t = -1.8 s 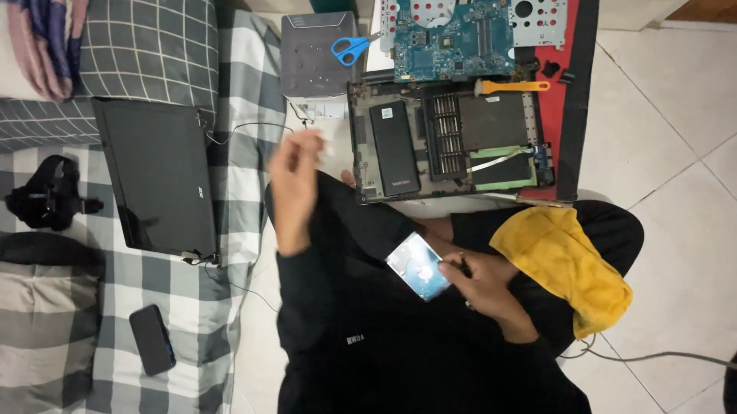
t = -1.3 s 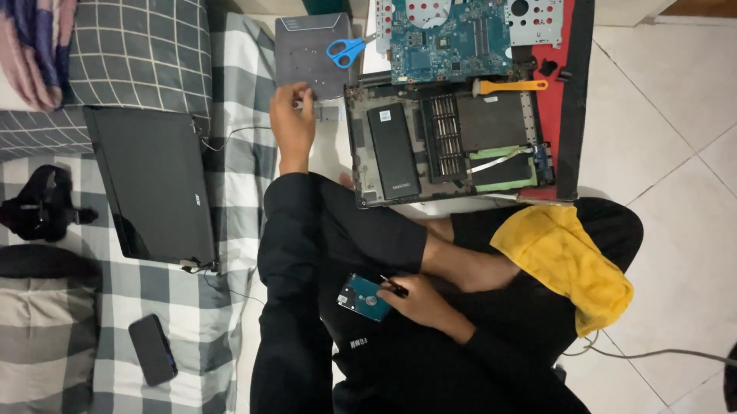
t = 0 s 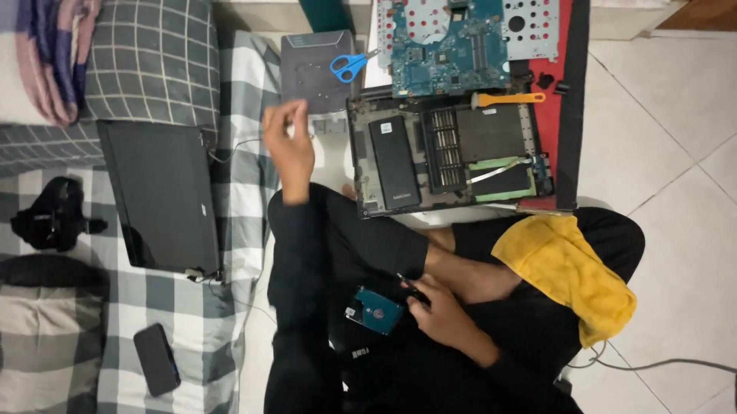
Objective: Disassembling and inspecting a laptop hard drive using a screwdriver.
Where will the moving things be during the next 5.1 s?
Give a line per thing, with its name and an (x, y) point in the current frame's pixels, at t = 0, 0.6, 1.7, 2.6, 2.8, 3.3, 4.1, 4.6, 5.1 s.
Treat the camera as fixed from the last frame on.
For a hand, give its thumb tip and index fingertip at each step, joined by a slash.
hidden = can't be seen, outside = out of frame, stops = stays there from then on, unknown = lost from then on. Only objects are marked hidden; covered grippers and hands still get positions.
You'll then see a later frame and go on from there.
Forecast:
blue laptop hard drive: (374, 310) (374, 310) (374, 310) (374, 310) (374, 310) (374, 310) (381, 313) (399, 312) (413, 221)
black precision screwdriver: (416, 292) (443, 264) (473, 277) hidden hidden (427, 267) (399, 289) (405, 275) hidden
tiny silver screw: hidden (412, 249) (448, 254) (429, 249) (422, 251) (410, 250) (397, 255) (392, 257) hidden
left hand: (305, 110)/(309, 109) (389, 228)/(396, 233) (446, 245)/(446, 248) (431, 243)/(429, 251) (425, 246)/(420, 246) (410, 251)/(403, 243) (367, 321)/(348, 316) (388, 296)/(383, 296) (398, 221)/(400, 166)
right hand: (408, 296)/(403, 288) (464, 291)/(448, 260) (478, 292)/(464, 251) (452, 285)/(427, 246) (449, 286)/(420, 252) (436, 280)/(408, 248) (400, 293)/(379, 271) (409, 283)/(394, 253) (512, 251)/(516, 200)

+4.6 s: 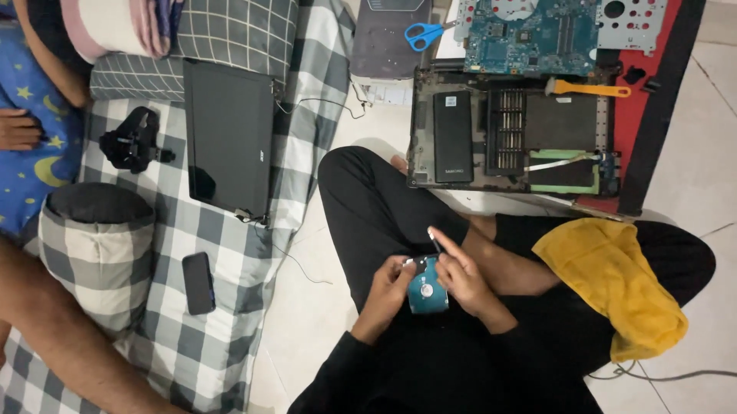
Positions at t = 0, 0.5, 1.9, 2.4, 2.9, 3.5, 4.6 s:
blue laptop hard drive: (426, 284) (466, 185) (472, 220) (468, 231) (467, 236) (466, 219) (417, 255)
black precision screwdriver: (439, 250) hidden (486, 261) (488, 263) (486, 263) (479, 253) (432, 236)
tiny silver screw: (430, 230) hidden (468, 229) (470, 235) hidden hidden hidden
left hand: (418, 266)/(412, 266) (452, 180)/(463, 130) (478, 233)/(489, 184) (470, 236)/(500, 197) (477, 230)/(516, 207) (476, 224)/(493, 190) (409, 256)/(434, 234)
right hand: (441, 257)/(432, 227) (563, 232)/(579, 181) (485, 275)/(471, 230) (489, 279)/(474, 235) (492, 279)/(473, 239) (490, 270)/(469, 232) (488, 230)/(477, 219)

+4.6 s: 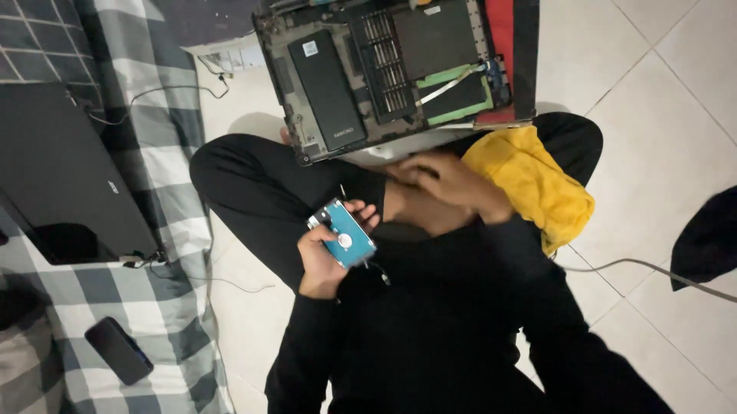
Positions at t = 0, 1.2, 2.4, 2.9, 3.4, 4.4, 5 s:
blue laptop hard drive: (342, 233) (335, 215) (277, 212) (284, 196) (295, 199) (400, 180) (417, 179)
black precision screwdriver: (350, 209) (346, 189) (268, 181) (279, 166) (297, 169) (383, 156) (377, 162)
left hand: (334, 239)/(352, 206) (327, 223)/(348, 194) (265, 221)/(261, 181) (275, 209)/(275, 171) (286, 210)/(296, 177) (401, 150)/(400, 161) (395, 152)/(400, 144)
right hand: (403, 184)/(389, 174) (383, 164)/(380, 156) (410, 192)/(410, 189) (378, 160)/(378, 156) (379, 163)/(382, 167) (406, 143)/(398, 152) (409, 154)/(397, 156)

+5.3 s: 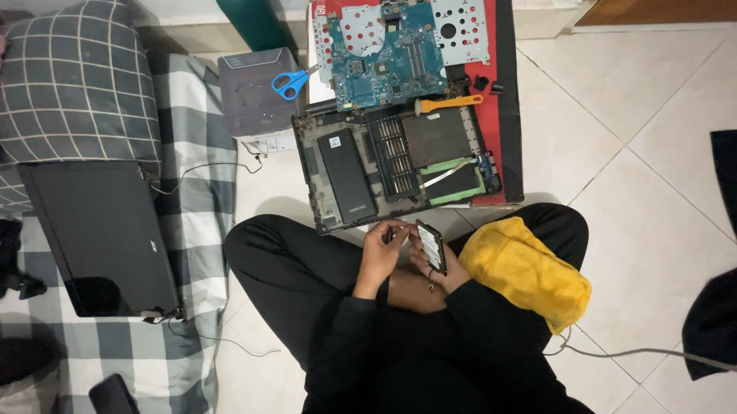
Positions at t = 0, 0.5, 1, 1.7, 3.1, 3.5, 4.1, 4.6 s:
blue laptop hard drive: (431, 247) (434, 245) (429, 247) (412, 297) (415, 290) stops
black precision screwdriver: (388, 236) (393, 239) (395, 238) (371, 257) (385, 243) (412, 236) (423, 226) (419, 228)
left hand: (406, 228)/(408, 224) (407, 229)/(412, 230) (404, 228)/(408, 231) (383, 253)/(389, 258) (397, 231)/(403, 234) (392, 233)/(397, 237) (401, 221)/(409, 221) (400, 221)/(407, 216)
right hand: (423, 230)/(411, 231) (426, 231)/(410, 230) (424, 232)/(406, 229) (404, 279)/(405, 277) (399, 260)/(391, 253) (423, 247)/(409, 236) (429, 231)/(419, 222) (431, 234)/(420, 224)

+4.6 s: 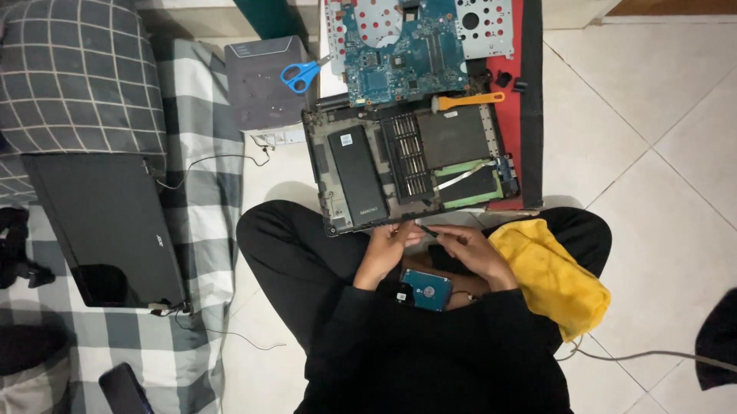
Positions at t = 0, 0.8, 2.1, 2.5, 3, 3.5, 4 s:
blue laptop hard drive: (424, 289) (424, 289) (424, 289) (427, 295) (446, 248) (451, 218) (445, 237)
black precision screwdriver: (430, 232) (432, 243) (443, 239) (444, 258) (458, 259) (481, 262) (517, 266)
left hand: (410, 224)/(417, 219) (419, 231)/(425, 234) (432, 234)/(426, 239) (419, 290)/(412, 277) (454, 233)/(453, 238) (473, 226)/(475, 197) (484, 251)/(479, 201)
right hand: (442, 239)/(431, 228) (442, 248)/(423, 231) (448, 243)/(430, 225) (448, 261)/(427, 245) (503, 239)/(488, 209) (536, 238)/(521, 197) (529, 277)/(498, 233)

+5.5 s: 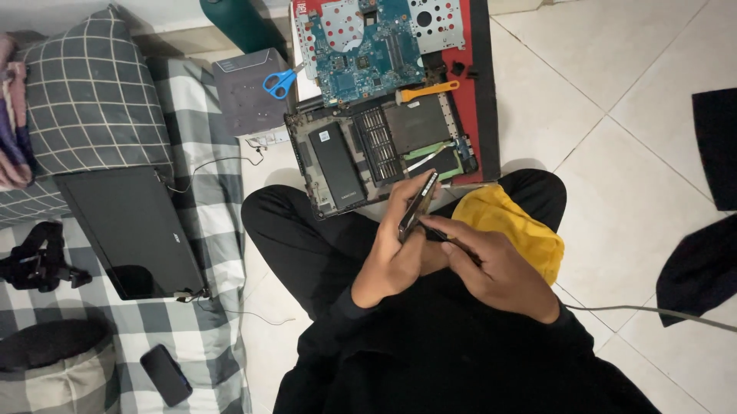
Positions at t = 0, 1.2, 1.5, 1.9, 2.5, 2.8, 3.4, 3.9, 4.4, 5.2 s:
blue laptop hard drive: (417, 206) (414, 209) (415, 211) (414, 212) (410, 210) (411, 213) (404, 218) (402, 218) (401, 207) (405, 216)
black precision screwdriver: (447, 240) (445, 242) (450, 246) (454, 250) (434, 237) (431, 238) (428, 242) (427, 242) (445, 233) (453, 245)
left hand: (417, 228)/(431, 171) (416, 223)/(429, 176) (418, 222)/(429, 177) (414, 226)/(427, 177) (412, 223)/(423, 174) (415, 226)/(424, 175) (411, 229)/(413, 178) (418, 232)/(418, 183) (413, 223)/(414, 169) (411, 234)/(429, 194)
right hand: (448, 247)/(423, 216) (442, 253)/(438, 235) (440, 251)/(428, 221) (437, 249)/(417, 220) (437, 246)/(414, 221) (436, 249)/(414, 225) (431, 248)/(411, 226) (432, 250)/(413, 229) (441, 237)/(423, 212) (443, 217)/(448, 202)

